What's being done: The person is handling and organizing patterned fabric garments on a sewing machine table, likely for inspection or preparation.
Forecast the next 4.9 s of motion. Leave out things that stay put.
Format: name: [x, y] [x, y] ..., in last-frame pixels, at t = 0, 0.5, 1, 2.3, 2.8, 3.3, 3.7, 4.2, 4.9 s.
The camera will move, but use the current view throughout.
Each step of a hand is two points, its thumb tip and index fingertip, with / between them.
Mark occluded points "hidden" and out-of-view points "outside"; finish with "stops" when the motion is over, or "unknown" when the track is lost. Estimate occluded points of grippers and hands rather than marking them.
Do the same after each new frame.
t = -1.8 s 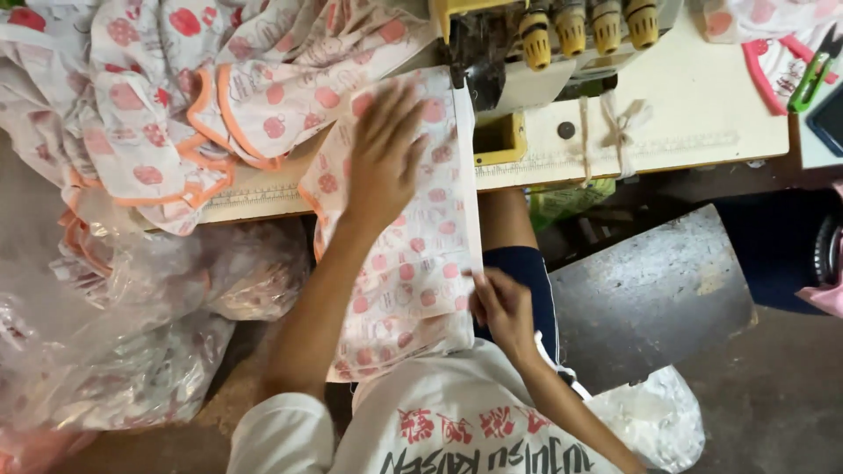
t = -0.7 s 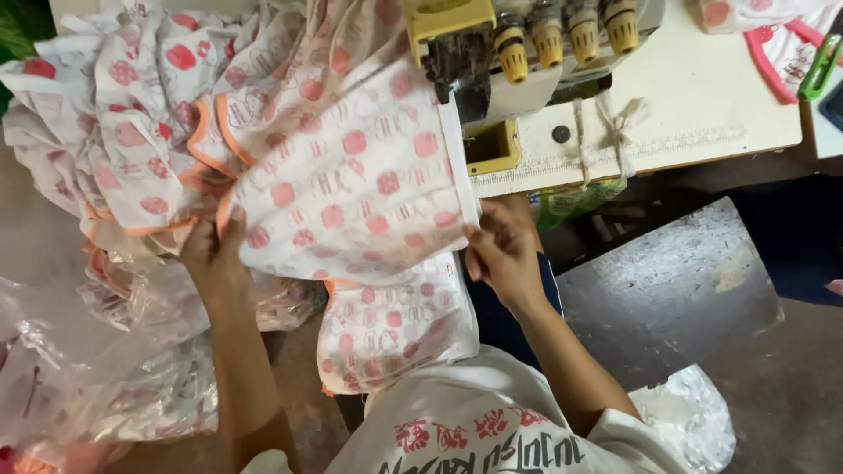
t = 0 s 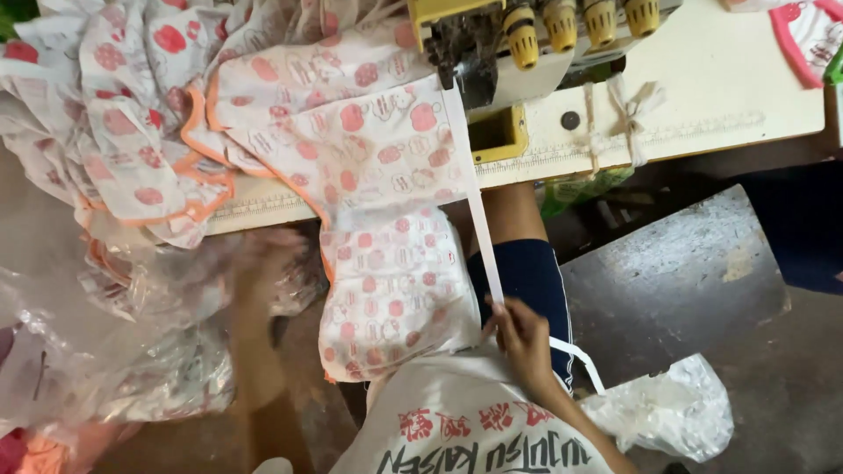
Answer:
pink-print underwear with orange trim: [349, 132] [368, 177] [342, 161] [354, 64] stops
pink-print underwear with orange trim: [393, 290] [393, 290] [393, 290] [393, 290] [407, 296] [256, 314] [360, 257] [353, 231] [383, 214]
white elastic strip: [477, 211] [473, 197] [467, 167] [504, 196] [504, 196] [504, 196] [504, 196] [463, 187] [463, 192]
left hand: [296, 247]/[293, 239] [332, 275]/[326, 274] [265, 204]/[263, 212] [373, 230]/[373, 209] [411, 210]/[423, 210] [144, 149]/[164, 147] [412, 91]/[420, 89] [449, 131]/[447, 95] [334, 245]/[326, 251]
right hand: [496, 301]/[487, 290] [482, 274]/[470, 279] [480, 224]/[464, 215] [571, 270]/[586, 242] [511, 299]/[508, 282] [422, 336]/[432, 338] [507, 190]/[516, 171] [474, 253]/[467, 268] [474, 266]/[468, 268]

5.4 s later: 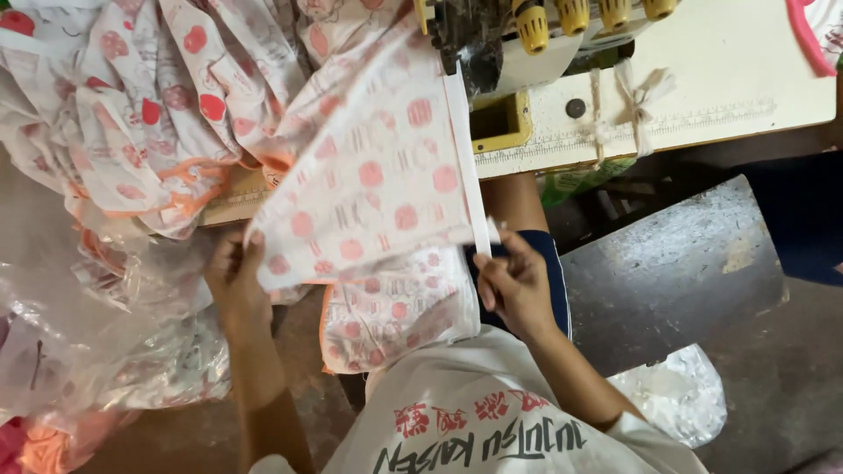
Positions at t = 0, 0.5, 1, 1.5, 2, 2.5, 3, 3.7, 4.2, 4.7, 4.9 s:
pink-print underwear with orange trim: [369, 178] [310, 110] [334, 120] [370, 170] [335, 129] [294, 106] stops
pink-print underwear with orange trim: [399, 309] [399, 309] [399, 309] [399, 309] [399, 309] [399, 309] [399, 309] [399, 309] [399, 309] [399, 309] [357, 312]
heap of pink-print garments: [138, 112] [138, 112] [138, 112] [138, 112] [138, 112] [138, 112] [46, 161] [56, 151] [75, 218] [64, 254] [64, 254]
white elastic strip: [469, 171] [457, 114] [469, 153] [474, 187] [458, 135] [447, 146] [411, 178] [426, 168] [501, 159] [468, 209] [545, 195]
left hand: [256, 234]/[257, 243] [145, 85]/[119, 74] [351, 228]/[320, 199] [312, 259]/[308, 271] [231, 169]/[228, 178] [238, 122]/[232, 116] [212, 96]/[69, 75] [63, 186]/[100, 192] [107, 246]/[38, 249] [363, 247]/[369, 240] [421, 214]/[417, 198]
right hand: [479, 259]/[476, 238] [462, 156]/[463, 132] [480, 226]/[486, 216] [488, 276]/[479, 267] [473, 182]/[471, 162] [476, 206]/[473, 201] [461, 230]/[458, 237] [486, 217]/[480, 219] [541, 231]/[540, 238] [541, 265]/[532, 279] [567, 260]/[574, 247]

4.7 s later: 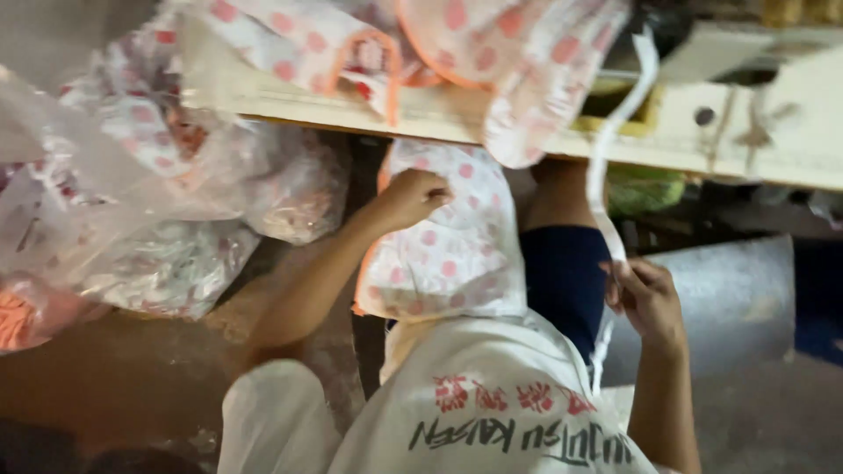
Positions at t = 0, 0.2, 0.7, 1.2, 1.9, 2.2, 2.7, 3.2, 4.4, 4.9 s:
pink-print underwear with orange trim: [514, 53] [514, 53] outside outside stops
pink-print underwear with orange trim: [441, 237] [452, 244] [464, 230] [522, 199] [571, 171] [565, 176] [516, 147] [513, 142] [549, 62] [583, 53]
white elastic strip: [597, 178] [661, 189] [712, 186] [712, 186] [693, 120] [614, 141] [565, 143] [577, 174] [588, 109] [616, 273]
left hand: [443, 193]/[449, 189] [488, 183]/[489, 167] [463, 199]/[466, 190] [595, 79]/[604, 74] [622, 46]/[606, 48] [618, 21]/[600, 27] [465, 177]/[447, 152] [388, 167]/[376, 169] [381, 16]/[385, 6] [554, 13]/[544, 9]
right hand: [619, 258]/[604, 270] [632, 264]/[640, 253] [419, 124]/[444, 56] [517, 307]/[512, 290] [657, 163]/[635, 174] [585, 229]/[560, 226] [540, 216]/[547, 207] [573, 282]/[562, 272] [615, 160]/[622, 138] [540, 133]/[576, 101]

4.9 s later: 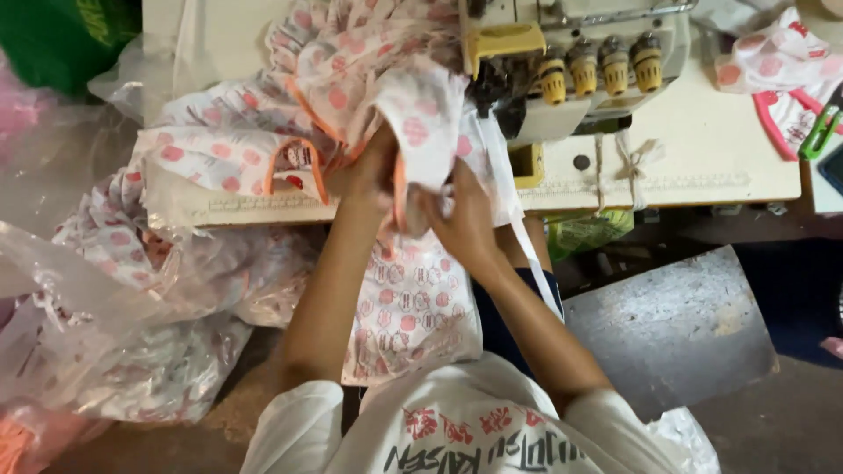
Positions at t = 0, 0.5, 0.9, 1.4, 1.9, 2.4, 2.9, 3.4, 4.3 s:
pink-print underwear with orange trim: [428, 138] [497, 152] [496, 150] [460, 139] [525, 140] [476, 165] [466, 171] [484, 165] [471, 177]
green thread snips: [822, 129] [822, 129] [822, 129] [822, 129] [822, 129] [822, 129] [818, 129] [814, 128] [451, 171]
left hand: [414, 112]/[416, 107] [381, 14]/[390, 22] [398, 91]/[394, 74] [360, 67]/[359, 75] [427, 110]/[439, 122] [455, 91]/[462, 59] [415, 105]/[423, 88] [451, 105]/[449, 82] [438, 105]/[440, 104]
right hand: [424, 199]/[444, 171] [550, 135]/[555, 147] [560, 143]/[563, 140] [425, 154]/[425, 148] [611, 82]/[606, 119] [521, 216]/[515, 194] [803, 113]/[818, 98] outside [474, 127]/[465, 134]

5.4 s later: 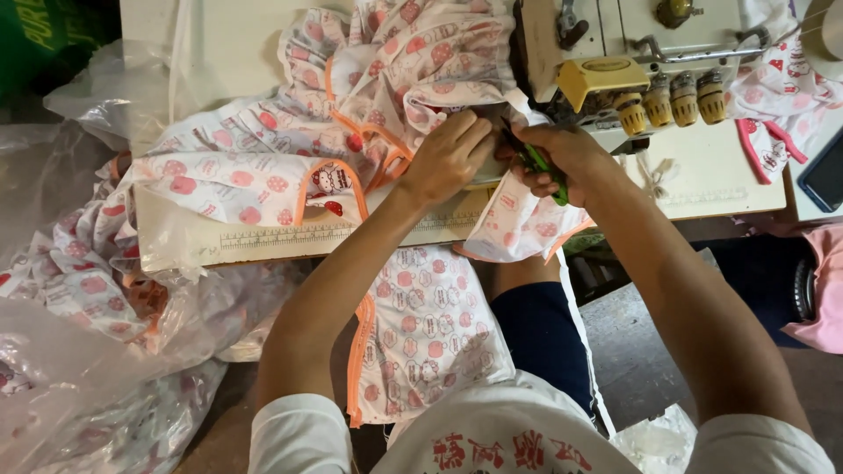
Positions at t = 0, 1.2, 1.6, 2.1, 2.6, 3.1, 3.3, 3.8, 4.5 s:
pink-print underwear with orange trim: [520, 211] [530, 185] [497, 177] [497, 168] [456, 166] [448, 180] [458, 180] [456, 194] [473, 259]
white elastic strip: [576, 316] [576, 316] [576, 316] [576, 316] [542, 238] [524, 168] [521, 160] [519, 174] [542, 235]
green thread snips: [537, 163] hidden [794, 172] [815, 144] stops
left hand: [493, 137]/[487, 139] [375, 103]/[350, 32] [272, 22]/outside [469, 222]/[446, 223] [314, 222]/[304, 208] [374, 257]/[371, 260] [381, 244]/[372, 241] [388, 264]/[374, 275] [405, 301]/[405, 289]
right hand: [511, 124]/[523, 155] [587, 265]/[573, 233] [780, 177]/[790, 168] [610, 202]/[607, 184] [573, 221]/[576, 205] [555, 191]/[555, 186] [542, 180]/[547, 179] [544, 216]/[557, 224] [553, 298]/[558, 281]

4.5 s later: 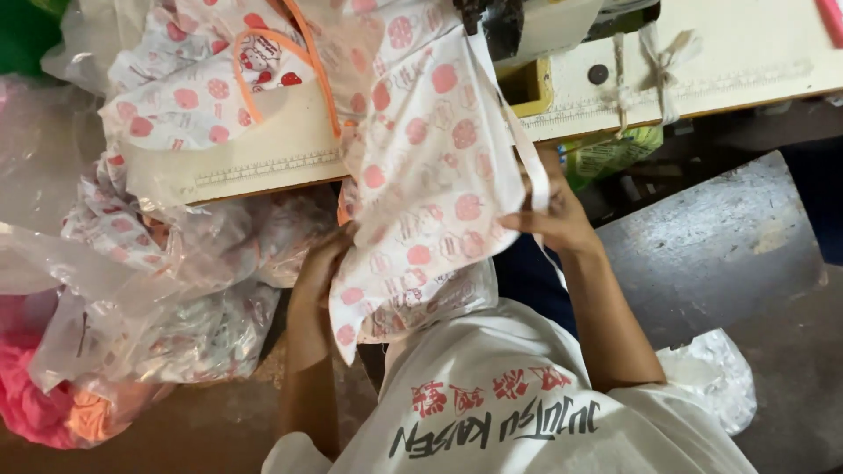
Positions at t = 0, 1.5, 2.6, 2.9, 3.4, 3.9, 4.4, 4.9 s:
pink-print underwear with orange trim: [421, 184] [436, 168] [420, 116] [426, 172] [406, 115] [357, 20] [347, 10] [321, 63]
pink-print underwear with orange trim: [428, 303] [428, 303] [428, 303] [428, 303] [428, 303] [428, 303] [428, 303] [425, 253]
white elastic strip: [524, 151] [511, 156] [485, 107] [500, 154] [497, 123] [485, 49] [535, 111] [529, 141]
left hand: [355, 231]/[362, 219] [366, 200]/[366, 210] [350, 181]/[346, 183] [345, 229]/[342, 236] [300, 152]/[306, 172] [243, 36]/[247, 63] [282, 12]/outside [447, 185]/[449, 186]
right hand: [488, 223]/[496, 204] [503, 233]/[519, 236] [493, 171]/[496, 157] [507, 254]/[505, 267] [509, 217]/[502, 202] [487, 86]/[489, 76] [582, 200]/[581, 206] [516, 250]/[511, 240]

